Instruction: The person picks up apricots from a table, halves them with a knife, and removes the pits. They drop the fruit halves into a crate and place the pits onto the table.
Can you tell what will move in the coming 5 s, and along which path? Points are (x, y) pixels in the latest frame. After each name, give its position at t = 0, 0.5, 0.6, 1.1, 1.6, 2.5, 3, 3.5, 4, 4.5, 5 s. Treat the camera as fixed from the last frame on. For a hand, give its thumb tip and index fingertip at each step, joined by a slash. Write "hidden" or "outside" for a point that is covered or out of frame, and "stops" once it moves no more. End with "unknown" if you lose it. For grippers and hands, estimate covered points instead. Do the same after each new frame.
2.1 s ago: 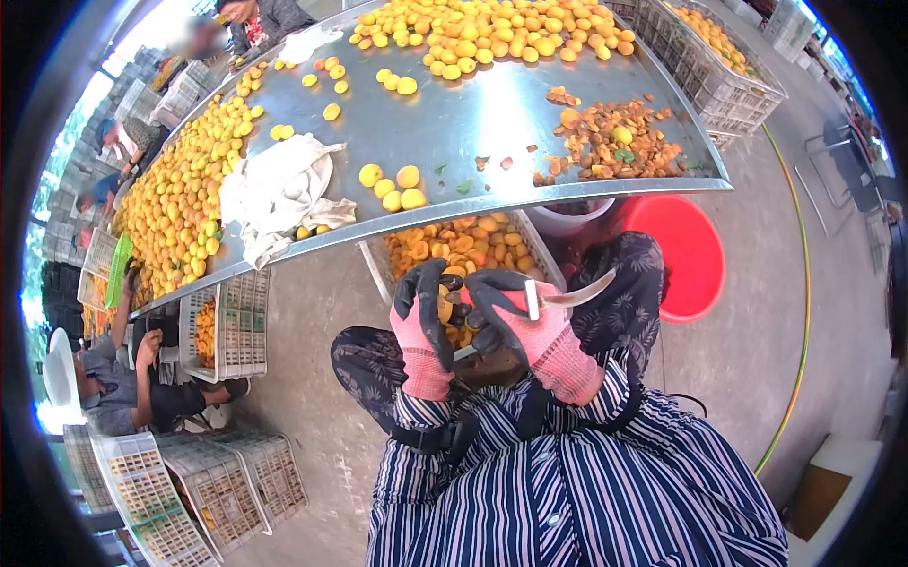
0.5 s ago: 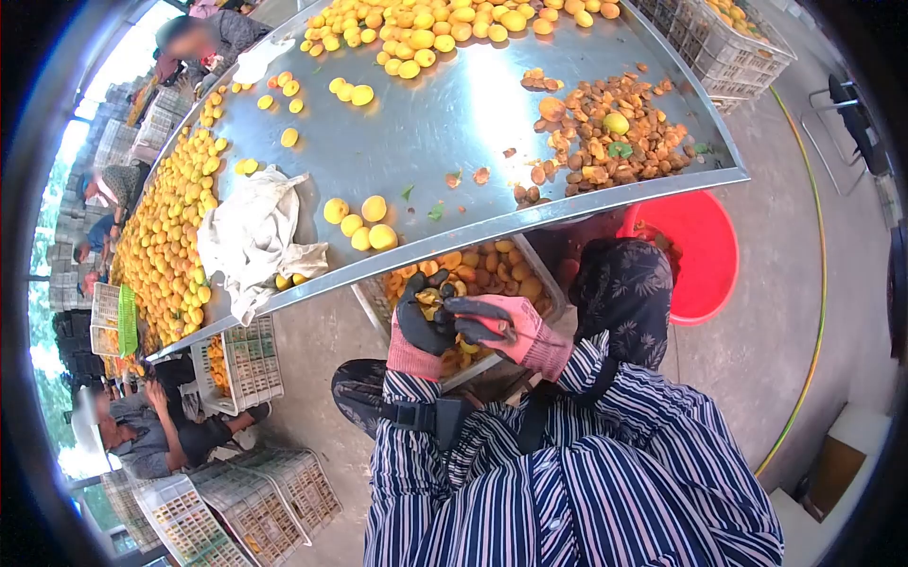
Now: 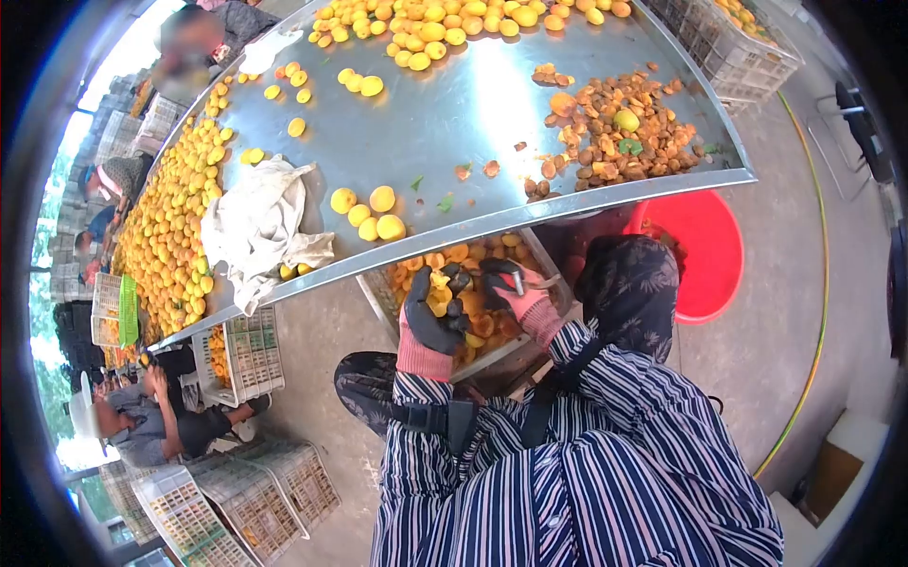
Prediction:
red-handled curved knife: (516, 283) (506, 289) (516, 282) (522, 281) (544, 123) (497, 140) (714, 206) (710, 220) (697, 213) (710, 220) (707, 231)
yellow apricot half: (438, 298) (436, 314) (433, 302) (594, 137) (517, 162) (391, 215) (444, 165) (444, 165) (444, 165) (437, 167) (436, 165)
yellow apricot scrap: hidden hidden hidden hidden hidden hidden hidden hidden (538, 218) (567, 150) (567, 150)
left hand: (422, 271)/(447, 268) (428, 290)/(448, 284) (425, 277)/(445, 263) (461, 213)/(486, 205) (394, 317)/(415, 308) (465, 369)/(467, 347) (515, 293)/(518, 279) (512, 293)/(506, 288) (522, 223)/(518, 204) (434, 174)/(426, 146) (441, 179)/(433, 146)
right hand: (488, 285)/(489, 260) (484, 295)/(491, 274) (493, 287)/(504, 275) (500, 288)/(510, 280) (561, 133)/(558, 113) (493, 172)/(489, 131) (678, 210)/(678, 190) (680, 224)/(682, 202) (671, 216)/(673, 195) (683, 225)/(684, 203) (678, 238)/(683, 209)

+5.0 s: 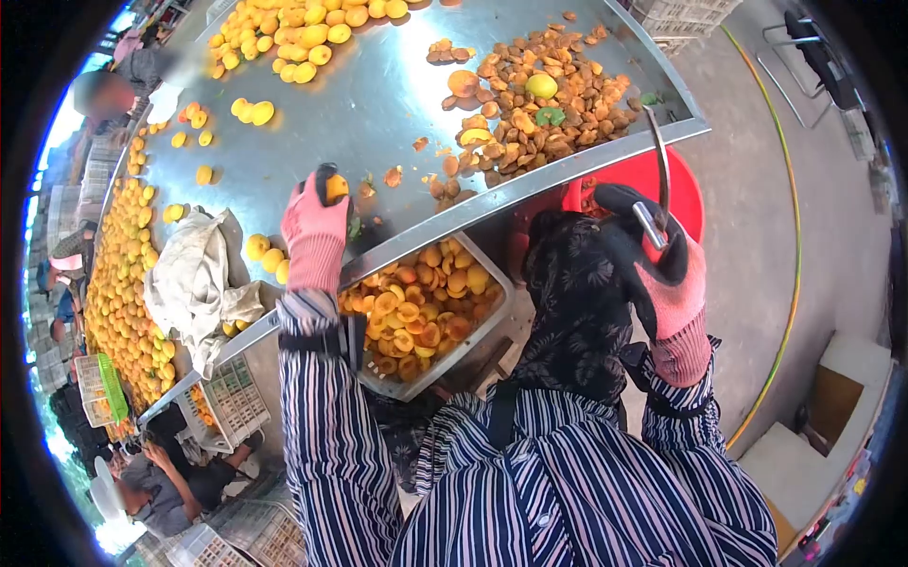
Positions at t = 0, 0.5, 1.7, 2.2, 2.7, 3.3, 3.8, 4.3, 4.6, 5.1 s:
red-handled curved knife: (650, 225) (578, 246) (386, 445) (374, 490) (376, 485) (367, 479) (360, 468) (351, 469) (357, 462) (360, 424)
orange-yellow apricot: (293, 230) (293, 230) (305, 442) (321, 486) (322, 497) (311, 476) (314, 461) (299, 466) (294, 452) (289, 442)
left hand: (341, 204)/(326, 169) (291, 272)/(265, 250) (305, 481)/(279, 414) (321, 529)/(296, 458) (324, 538)/(293, 473) (283, 503)/(284, 448) (298, 489)/(295, 439) (285, 498)/(284, 445) (264, 475)/(289, 430) (264, 465)/(276, 429)
right hand: (611, 241)/(616, 199) (551, 279)/(547, 230) (443, 471)/(403, 440) (407, 511)/(389, 487) (408, 502)/(379, 488) (405, 492)/(383, 477) (397, 484)/(377, 464) (384, 488)/(361, 463) (389, 477)/(373, 458) (398, 461)/(376, 435)

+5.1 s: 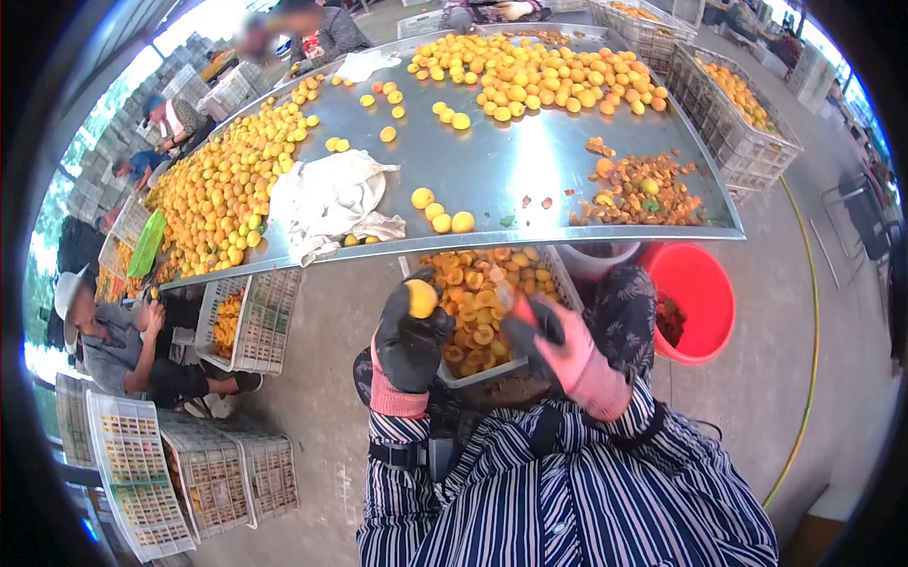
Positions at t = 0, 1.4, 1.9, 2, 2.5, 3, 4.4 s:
red-handled curved knife: (508, 295) (532, 260) (556, 299) (551, 318) (582, 291) (634, 234) (617, 210)
orange-yellow apricot: (420, 298) (451, 312) (457, 319) (449, 317) (479, 313) (537, 223) hidden
left hand: (396, 292)/(427, 274) (432, 295)/(450, 289) (456, 313)/(456, 295) (457, 306)/(455, 291) (479, 291)/(487, 284) (535, 199)/(549, 207) (469, 216)/(449, 207)
right hand: (516, 342)/(511, 312) (523, 288)/(521, 270) (505, 300)/(504, 298) (504, 309)/(501, 292) (530, 326)/(511, 309) (603, 216)/(580, 210) (584, 199)/(582, 186)

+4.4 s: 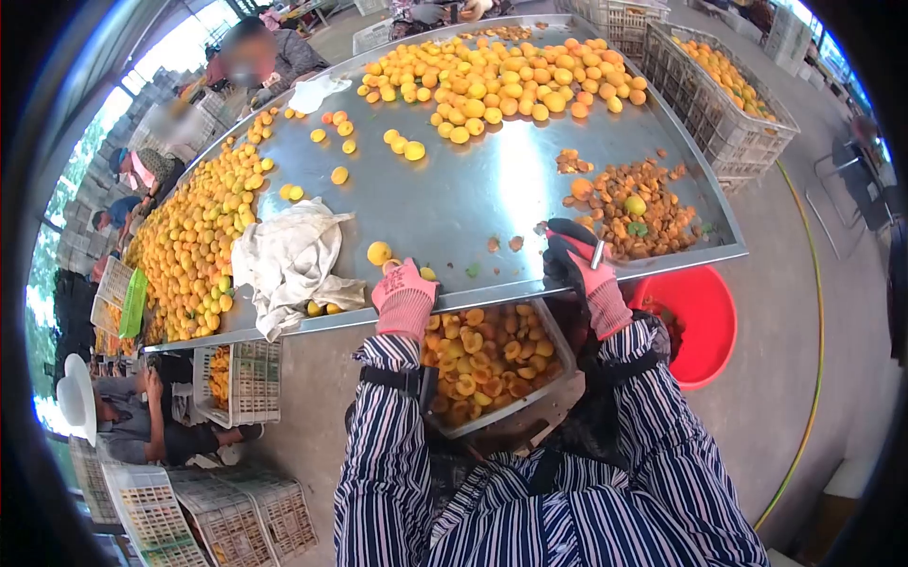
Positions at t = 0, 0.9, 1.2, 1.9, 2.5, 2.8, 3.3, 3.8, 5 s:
red-handled curved knife: (596, 254) (493, 374) (464, 404) (412, 459) (500, 342) (433, 455) (436, 457) (430, 444) (433, 437)
yellow apricot: (424, 275) (419, 359) (396, 411) (391, 457) (381, 426) (383, 430) (387, 443) (370, 418) (392, 412)
left hand: (427, 276)/(405, 267) (399, 373)/(427, 335) (375, 424)/(392, 375) (386, 483)/(389, 421) (385, 435)/(386, 400) (372, 453)/(374, 390) (380, 470)/(380, 405) (353, 428)/(366, 391) (357, 420)/(389, 384)
right hand: (556, 246)/(553, 227) (501, 397)/(509, 372) (480, 439)/(471, 412) (439, 484)/(423, 458) (506, 376)/(506, 350) (457, 481)/(443, 456) (462, 485)/(446, 461) (456, 470)/(440, 444) (458, 466)/(450, 435)

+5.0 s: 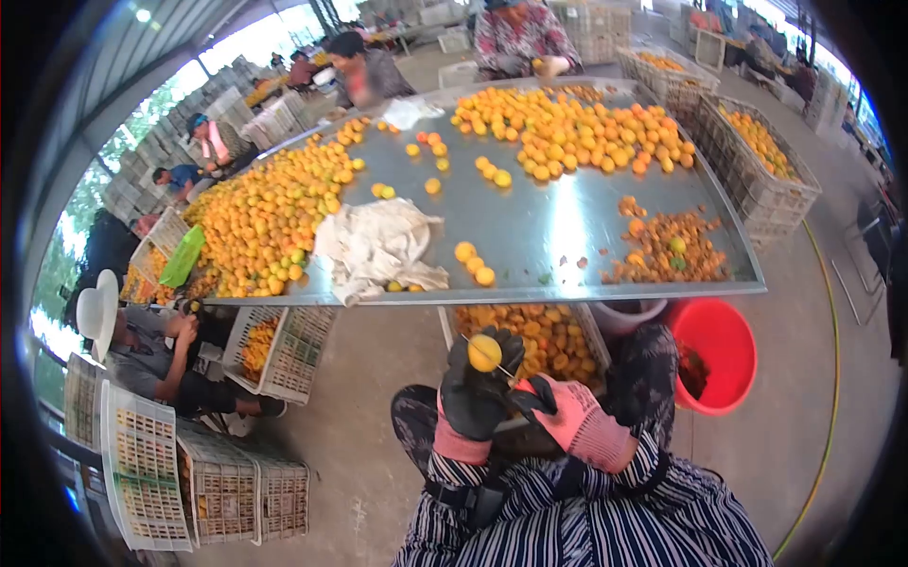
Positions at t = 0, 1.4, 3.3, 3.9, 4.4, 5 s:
red-handled curved knife: (514, 381) (541, 290) (520, 368) (538, 354) (552, 333) (541, 333)
yellow apricot: (484, 353) (520, 327) hidden (524, 386) (532, 378) (509, 376)
left hand: (456, 349)/(487, 328) (513, 329)/(516, 307) (565, 433)/(573, 413) (518, 363)/(518, 351) (450, 315)/(476, 309) (500, 359)/(523, 356)
right hand: (531, 410)/(528, 381) (544, 322)/(546, 295) (530, 400)/(525, 395) (527, 418)/(532, 367) (536, 364)/(530, 348) (540, 356)/(546, 321)

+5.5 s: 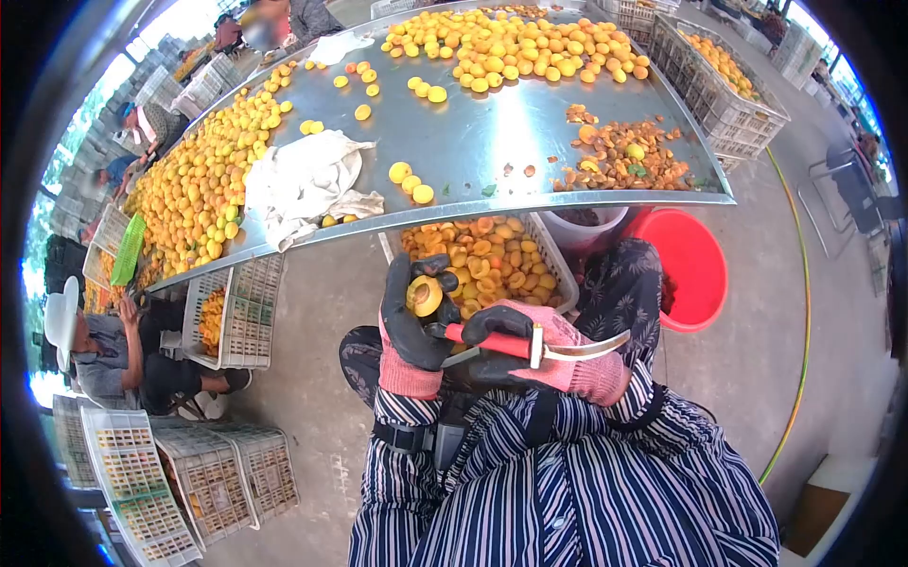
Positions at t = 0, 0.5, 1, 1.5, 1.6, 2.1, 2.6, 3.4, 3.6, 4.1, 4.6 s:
red-handled curved knife: (536, 346) (588, 315) (589, 292) (577, 295) (579, 295) (572, 300) (583, 276) (599, 196) (599, 192) (588, 172) (588, 160)
yellow apricot: (424, 295) (444, 300) (457, 295) (461, 286) (455, 286) (477, 281) (486, 266) (510, 159) (529, 158) (519, 171) (511, 278)
left hand: (394, 266)/(435, 264) (477, 301)/(439, 246) (477, 294)/(463, 249) (473, 274)/(463, 247) (469, 275)/(447, 243) (493, 268)/(485, 250) (479, 237)/(502, 237) (502, 125)/(527, 147) (518, 126)/(548, 148) (514, 130)/(533, 161) (515, 268)/(518, 255)
right hand: (496, 373)/(474, 331) (528, 322)/(507, 302) (531, 317)/(513, 283) (523, 298)/(506, 279) (529, 292)/(509, 276) (530, 302)/(513, 278) (542, 285)/(525, 258) (560, 194)/(552, 165) (564, 181)/(558, 160) (573, 168)/(570, 140) (575, 165)/(581, 142)

